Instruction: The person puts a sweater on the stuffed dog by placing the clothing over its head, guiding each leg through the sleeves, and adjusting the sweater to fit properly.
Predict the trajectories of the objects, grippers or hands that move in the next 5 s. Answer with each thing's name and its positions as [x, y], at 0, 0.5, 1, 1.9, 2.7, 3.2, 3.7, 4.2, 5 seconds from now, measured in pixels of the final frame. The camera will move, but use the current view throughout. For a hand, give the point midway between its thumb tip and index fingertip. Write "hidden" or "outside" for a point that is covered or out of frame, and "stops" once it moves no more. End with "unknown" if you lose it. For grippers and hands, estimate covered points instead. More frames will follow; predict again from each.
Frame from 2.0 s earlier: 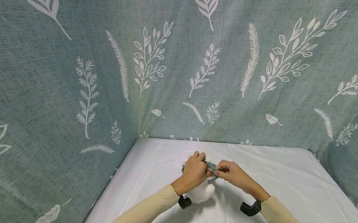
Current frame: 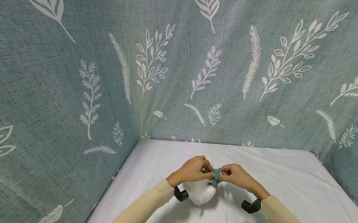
white stuffed dog: [200, 186] [201, 186] [201, 186] [202, 185] [203, 185] [204, 185] [206, 185] [209, 185] [210, 186]
left hand: [208, 174] [206, 174] [195, 177] [203, 173] [199, 174] [205, 172] [207, 172] [206, 173] [204, 174]
right hand: [216, 177] [216, 178] [212, 176] [211, 174] [215, 177] [216, 178] [220, 183] [224, 187] [217, 178]

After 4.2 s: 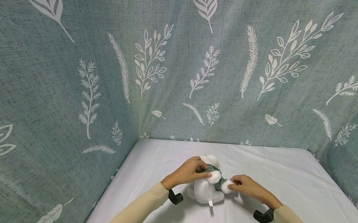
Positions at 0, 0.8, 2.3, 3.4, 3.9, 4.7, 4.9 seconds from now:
small green sweater: [213, 170] [210, 169] [208, 169] [205, 169] [205, 169] [205, 173] [205, 173]
left hand: [205, 172] [203, 172] [200, 169] [197, 165] [197, 166] [197, 173] [198, 172]
right hand: [223, 186] [216, 176] [202, 173] [201, 170] [202, 171] stops

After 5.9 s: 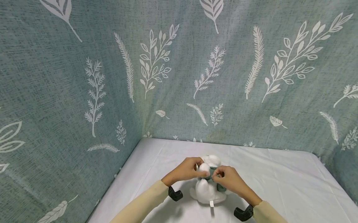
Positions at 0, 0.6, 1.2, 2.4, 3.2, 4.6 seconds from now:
white stuffed dog: [208, 184] [208, 183] [208, 182] [206, 181] [207, 178] [214, 169]
left hand: [202, 170] [196, 167] [198, 167] [191, 168] [196, 168] [201, 175]
right hand: [208, 177] [211, 176] [209, 173] [214, 174] [213, 174] [217, 174]

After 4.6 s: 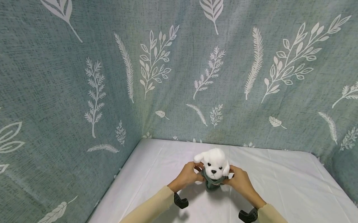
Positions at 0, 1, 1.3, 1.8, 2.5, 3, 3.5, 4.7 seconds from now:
white stuffed dog: [214, 170] [213, 173] [213, 173] [215, 173] [215, 176] [215, 180] [216, 181] [213, 180]
small green sweater: [213, 181] [213, 184] [214, 184] [214, 184] [214, 184] [217, 188] [217, 189] [211, 183]
left hand: [201, 175] [195, 168] [198, 162] [213, 157] [218, 164] [214, 169] stops
right hand: [217, 175] [220, 178] [222, 180] [225, 182] [226, 182] [227, 182] [226, 182] [218, 174]

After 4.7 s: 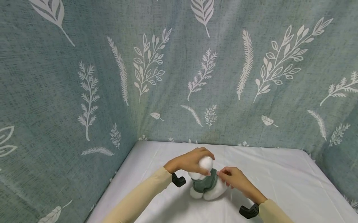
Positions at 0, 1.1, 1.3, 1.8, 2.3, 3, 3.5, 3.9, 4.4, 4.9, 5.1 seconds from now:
right hand: [213, 173] [217, 175] [213, 172] [218, 176] [213, 172] [215, 174] [218, 186] [222, 190] [220, 179] [217, 186] [212, 192]

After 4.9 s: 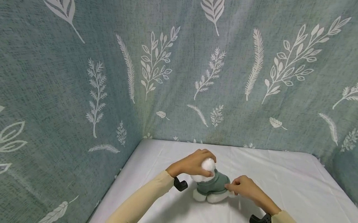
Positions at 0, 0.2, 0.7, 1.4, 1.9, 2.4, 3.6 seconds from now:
white stuffed dog: [211, 181] [211, 181] [210, 182] [209, 179] [209, 178] [210, 178] [219, 173]
left hand: [210, 168] [210, 168] [210, 168] [195, 154] [198, 167] [200, 168] [209, 171]
right hand: [223, 188] [217, 194] [221, 199] [208, 191] [203, 192] [203, 190] [225, 173]

